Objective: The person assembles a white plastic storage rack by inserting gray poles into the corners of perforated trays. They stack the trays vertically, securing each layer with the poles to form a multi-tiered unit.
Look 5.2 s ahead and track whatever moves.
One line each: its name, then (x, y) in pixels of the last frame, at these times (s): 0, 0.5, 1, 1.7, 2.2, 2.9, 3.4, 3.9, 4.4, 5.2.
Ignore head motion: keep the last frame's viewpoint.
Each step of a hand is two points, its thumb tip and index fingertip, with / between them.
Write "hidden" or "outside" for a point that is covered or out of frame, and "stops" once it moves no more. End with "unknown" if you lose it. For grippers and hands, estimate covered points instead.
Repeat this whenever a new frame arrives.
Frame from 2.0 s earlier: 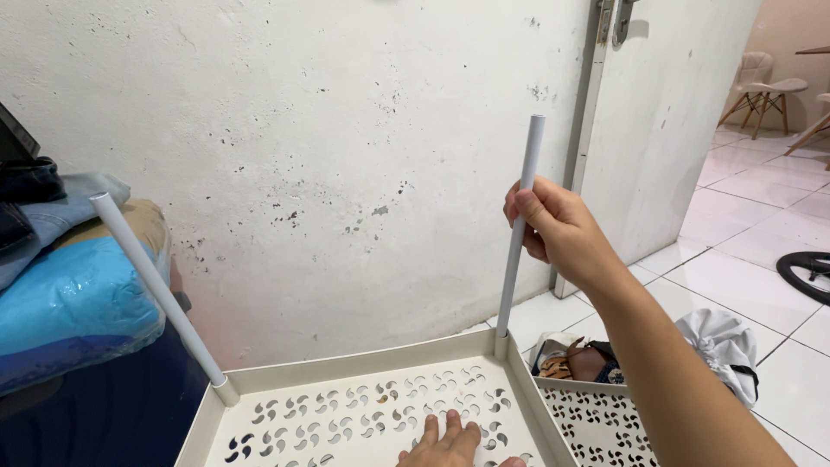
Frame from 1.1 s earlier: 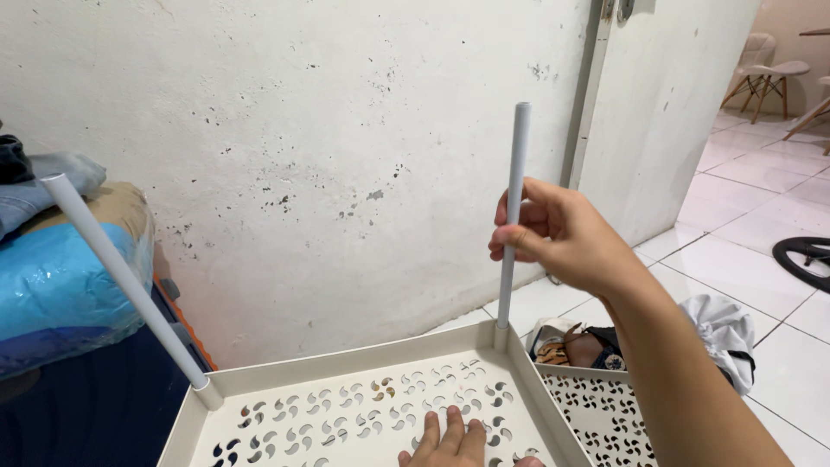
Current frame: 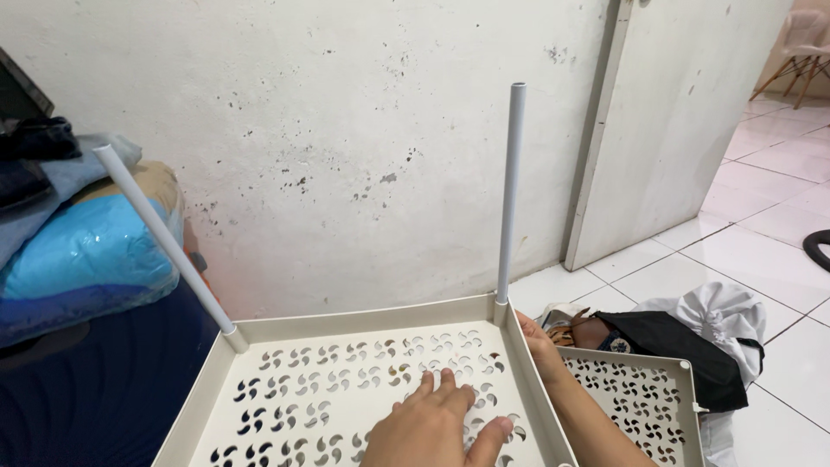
gray pole: (510, 195) (510, 195) (510, 195) (510, 195) (510, 195) (510, 195) (510, 195) (586, 211) (589, 231) (350, 271)
gray pole: hidden hidden (439, 369) (491, 246) (559, 281) (612, 266) (570, 272) (469, 279) (416, 297) (163, 267)
white tiered storage rack: (370, 389) (374, 393) (356, 412) (356, 412) (361, 398) (363, 386) (364, 386) (408, 341) (401, 349) (359, 330)
left hand: (502, 421)/(461, 397) outside/(403, 455) (429, 408)/(403, 431) (504, 278)/(496, 261) outside/(523, 459) (548, 465)/(511, 450) (538, 450)/(506, 440) (445, 418)/(416, 388) (445, 453)/(412, 449) (420, 395)/(373, 365)
right hand: (505, 334)/(488, 312) (508, 314)/(501, 302) (543, 292)/(550, 271) (499, 357)/(478, 342) (567, 393)/(567, 398) (560, 424)/(567, 410) (545, 294)/(524, 284) (559, 310)/(549, 314) (539, 336)/(501, 321) (524, 345)/(518, 326)

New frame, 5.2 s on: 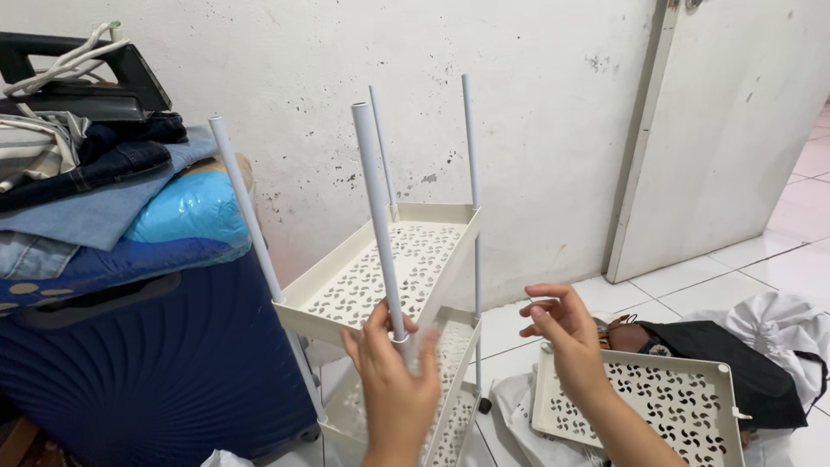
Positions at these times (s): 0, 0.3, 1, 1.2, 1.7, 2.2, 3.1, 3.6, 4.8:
gray pole: (381, 223) (231, 258) (155, 259) (155, 258) (211, 211) (266, 192) (261, 240) stops
gray pole: (246, 210) (237, 204) (214, 187) (213, 181) (295, 162) (355, 157) (339, 210) stops
white tiered storage rack: (386, 275) (369, 295) (361, 306) (363, 307) (404, 295) (418, 291) (418, 297) (417, 303) (410, 299)
left hand: (436, 337)/(397, 306) (303, 339)/(273, 329) (446, 308)/(440, 305) (445, 307)/(439, 304) (447, 322)/(443, 330) (522, 368)/(498, 353) (508, 398)/(493, 378) (504, 396)/(500, 403) (503, 384)/(507, 394)
right hand: (534, 308)/(529, 293) (535, 308)/(530, 286) (510, 274)/(506, 274) (514, 274)/(508, 273) (568, 279)/(547, 267) (541, 280)/(536, 262) (539, 327)/(523, 331) (521, 336)/(538, 312) (489, 380)/(492, 341)

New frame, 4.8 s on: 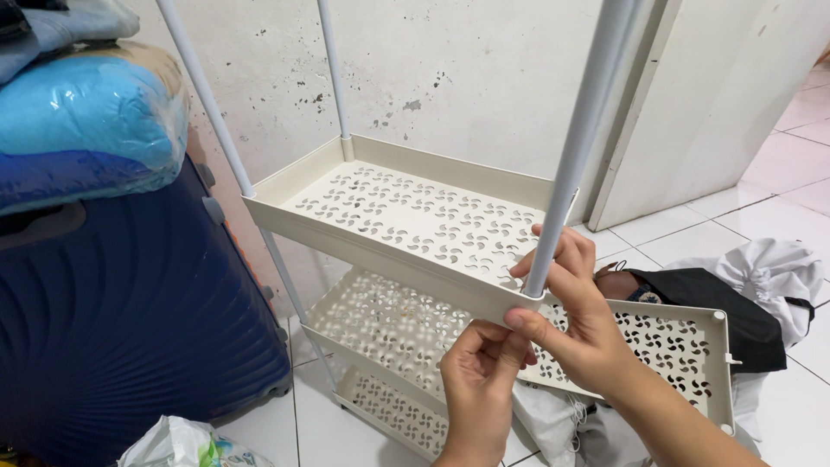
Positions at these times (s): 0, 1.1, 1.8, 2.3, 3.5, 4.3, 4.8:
gray pole: (202, 91) (202, 91) (202, 91) (144, 118) (97, 122) (43, 104) (43, 104)
gray pole: (333, 65) (333, 65) (333, 65) (289, 79) (231, 42) (203, 69) (203, 69)
white tiered storage rack: (409, 233) (400, 241) (398, 242) (385, 250) (394, 226) (383, 207) (387, 218)
white perforated tray: (642, 353) (642, 353) (642, 353) (642, 353) (642, 353) (616, 300) (633, 107)
left hand: (521, 331)/(524, 342) (518, 332)/(526, 334) (526, 340)/(548, 352) (561, 388)/(540, 369) (426, 262)/(415, 271) (446, 242)/(431, 251) (480, 299)/(469, 277)
right hand: (512, 325)/(513, 280) (551, 274)/(532, 290) (523, 316)/(540, 304) (517, 342)/(543, 324) (580, 273)/(575, 217) (628, 325)/(614, 307) (687, 129)/(687, 116)

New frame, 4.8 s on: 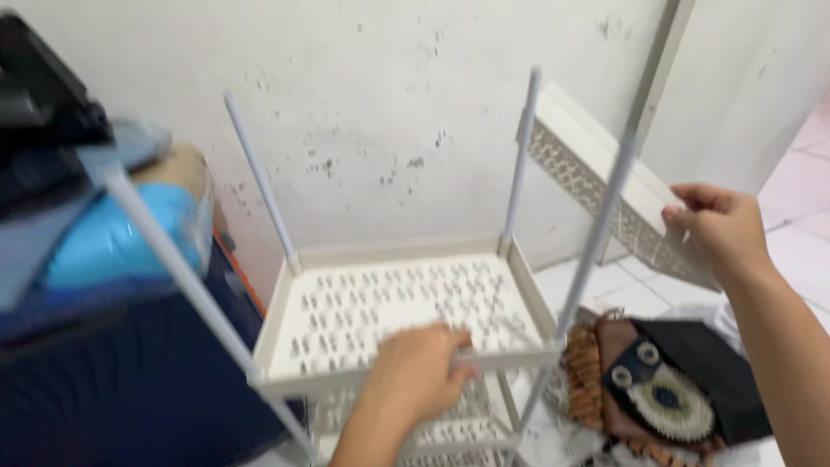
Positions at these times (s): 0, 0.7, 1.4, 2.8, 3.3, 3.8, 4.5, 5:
white tiered storage rack: (402, 318) (352, 261) (382, 235) hidden hidden hidden hidden hidden
white perforated tray: (616, 195) outside (463, 37) (457, 202) (471, 203) (480, 194) (453, 224) (424, 205)
left hand: (478, 375)/(470, 352) (452, 327)/(459, 299) (247, 124)/(254, 139) (279, 145)/(294, 179) (282, 146)/(299, 176) (284, 148)/(299, 171) (285, 186)/(300, 205) (262, 145)/(277, 172)
right hand: (666, 209)/(667, 195) outside outside (576, 81)/(574, 126) (576, 91)/(579, 131) (572, 82)/(570, 119) (582, 95)/(590, 145) (638, 181)/(641, 227)

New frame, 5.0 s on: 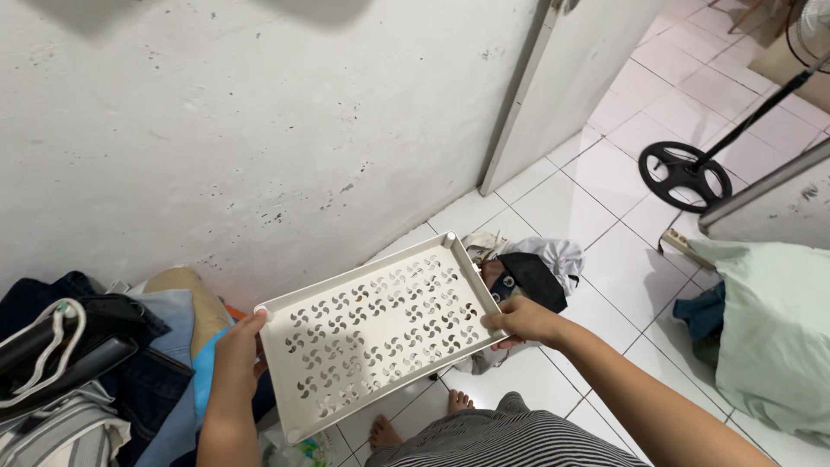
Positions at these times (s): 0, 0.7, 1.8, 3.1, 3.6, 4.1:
white perforated tray: (376, 332) (368, 322) (362, 318) (364, 317) (364, 316) (370, 320)
left hand: (260, 312)/(268, 313) (474, 364)/(469, 327) (466, 345)/(480, 329) (468, 341)/(481, 321) (466, 340)/(480, 320) (479, 328)/(471, 324)
right hand: (483, 319)/(486, 327) (499, 310)/(473, 313) (488, 329)/(483, 324) (490, 328)/(487, 323) (490, 328)/(485, 315) (484, 319)/(474, 309)

